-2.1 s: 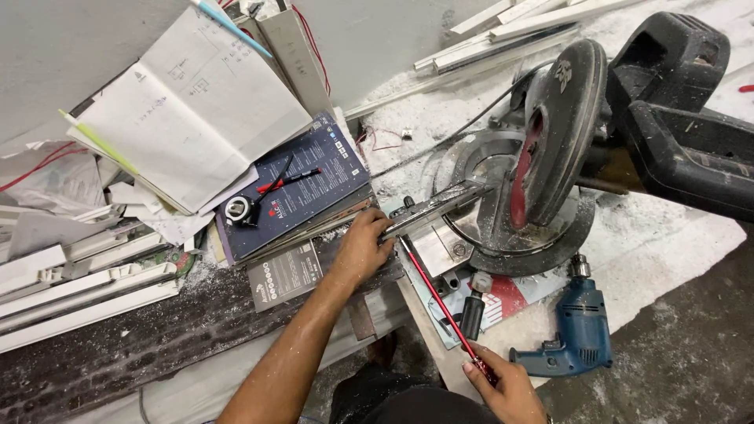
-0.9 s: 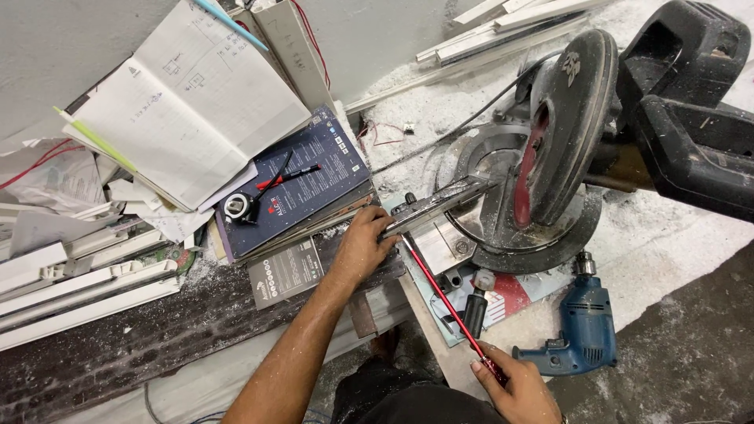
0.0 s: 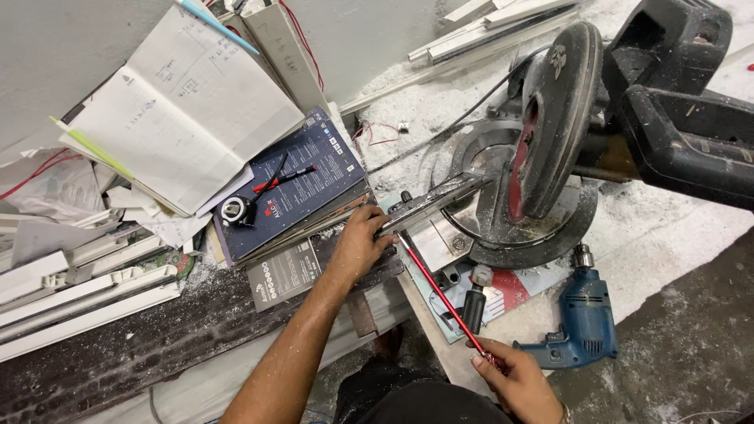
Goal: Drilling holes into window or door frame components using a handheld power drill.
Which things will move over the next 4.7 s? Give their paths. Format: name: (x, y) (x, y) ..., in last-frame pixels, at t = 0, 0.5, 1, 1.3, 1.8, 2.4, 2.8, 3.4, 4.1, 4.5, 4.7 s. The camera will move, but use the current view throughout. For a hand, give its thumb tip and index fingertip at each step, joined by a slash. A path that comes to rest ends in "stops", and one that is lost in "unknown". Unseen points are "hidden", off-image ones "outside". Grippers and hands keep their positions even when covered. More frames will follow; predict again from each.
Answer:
long red screwdriver: (455, 314) (458, 312) (468, 310) (466, 307) (465, 304) (465, 306) (466, 307) (467, 314) (465, 311) (464, 311) (470, 314)
left hand: (399, 240)/(389, 218) (399, 241)/(389, 220) (396, 241)/(389, 220) (396, 239)/(391, 221) (393, 237)/(390, 219) (395, 239)/(394, 221) (399, 239)/(392, 221) (395, 239)/(389, 222) (397, 241)/(389, 225) (397, 238)/(394, 214) (394, 244)/(405, 229)
right hand: (474, 358)/(470, 345) (481, 360)/(487, 337) (497, 354)/(508, 326) (497, 355)/(507, 333) (501, 355)/(509, 326) (503, 363)/(510, 332) (501, 359)/(507, 334) (499, 367)/(501, 339) (502, 367)/(502, 334) (500, 366)/(504, 337) (502, 360)/(509, 337)

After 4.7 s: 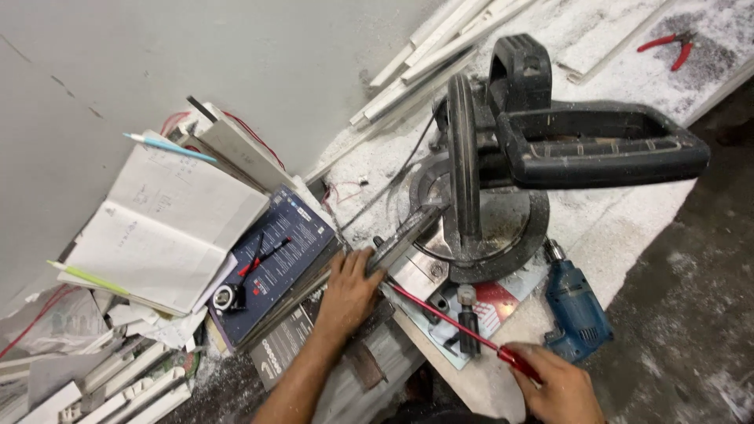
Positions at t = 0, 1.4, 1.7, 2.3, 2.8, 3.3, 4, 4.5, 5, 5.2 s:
long red screwdriver: (467, 332) (567, 375) (567, 367) (540, 338) (501, 370) (675, 301) (619, 242) stops
blue power drill: (576, 307) (576, 307) (576, 307) (576, 307) (576, 307) (576, 307) (576, 307) (574, 322) (594, 337) (597, 350)
left hand: (376, 285)/(382, 268) (373, 283)/(378, 271) (372, 284)/(381, 271) (382, 295)/(373, 288) (263, 241)/(240, 236) (395, 322)/(394, 317) (478, 358)/(477, 342) (492, 352)/(487, 344) (480, 346)/(476, 346) (477, 338)/(479, 336)
right hand: (509, 369)/(509, 344) outside/(614, 406) (609, 418)/(611, 392) (588, 381)/(586, 359) (560, 399)/(554, 373) (700, 364)/(706, 351) (596, 290)/(613, 274) (562, 337)/(612, 337) (579, 348)/(604, 346) (598, 367)/(611, 354)

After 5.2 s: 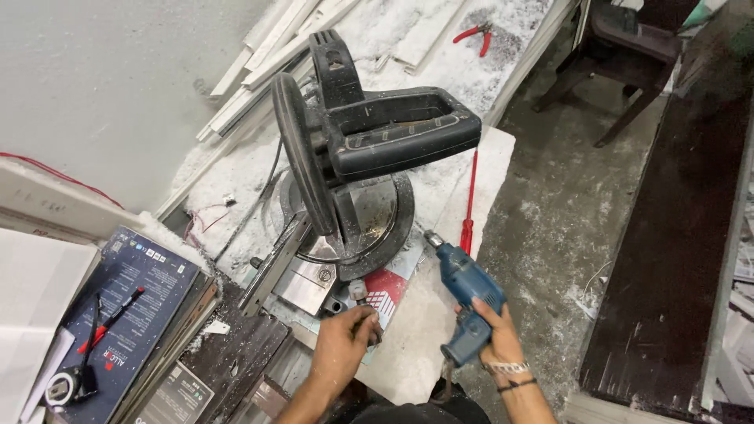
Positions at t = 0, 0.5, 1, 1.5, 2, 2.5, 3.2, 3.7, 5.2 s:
blue power drill: (470, 292) (500, 346) (370, 371) (355, 365) (361, 357) (360, 353) (365, 355) (337, 371) outside
left hand: (373, 319)/(377, 316) (364, 297)/(367, 291) (311, 309)/(319, 301) (289, 309)/(295, 304) (309, 304)/(319, 294) (314, 299)/(320, 291) (318, 302)/(325, 296) (287, 330)/(291, 326) (229, 320)/(230, 312)
right hand: (476, 305)/(486, 290) (547, 355)/(496, 325) (399, 422)/(391, 326) (391, 400)/(387, 314) (409, 408)/(370, 308) (418, 409)/(381, 309) (422, 407)/(381, 314) (400, 411)/(357, 327) (435, 258)/(455, 252)

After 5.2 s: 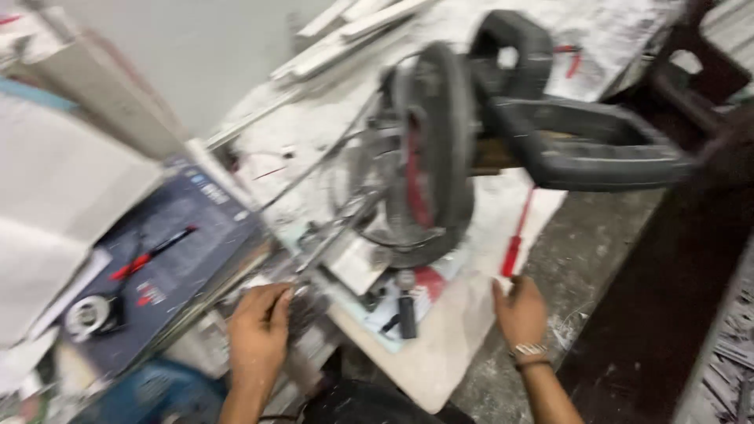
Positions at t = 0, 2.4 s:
left hand: (290, 296)/(291, 287) (353, 308)/(357, 308)

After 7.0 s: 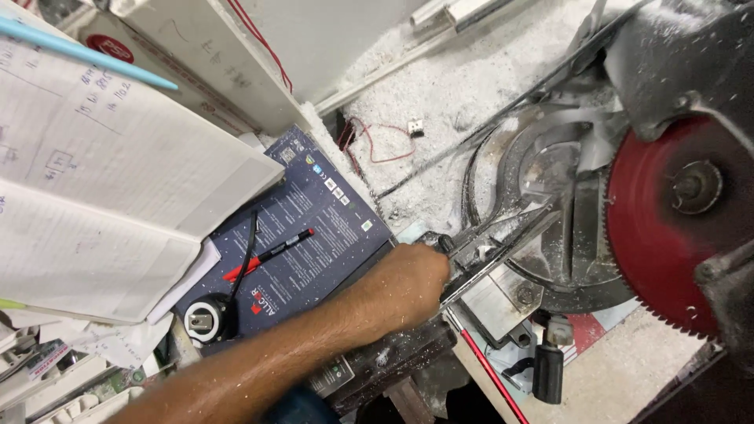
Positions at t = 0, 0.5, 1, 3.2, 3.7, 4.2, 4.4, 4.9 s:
long red screwdriver: hidden hidden (477, 387) hidden hidden (464, 339) (456, 337) (449, 325)
left hand: (427, 292)/(433, 291) (429, 290)/(431, 284) (431, 292)/(431, 280) (435, 306)/(443, 275) (431, 304)/(452, 268) (434, 303)/(444, 270) (435, 306)/(445, 278) (434, 301)/(444, 269)

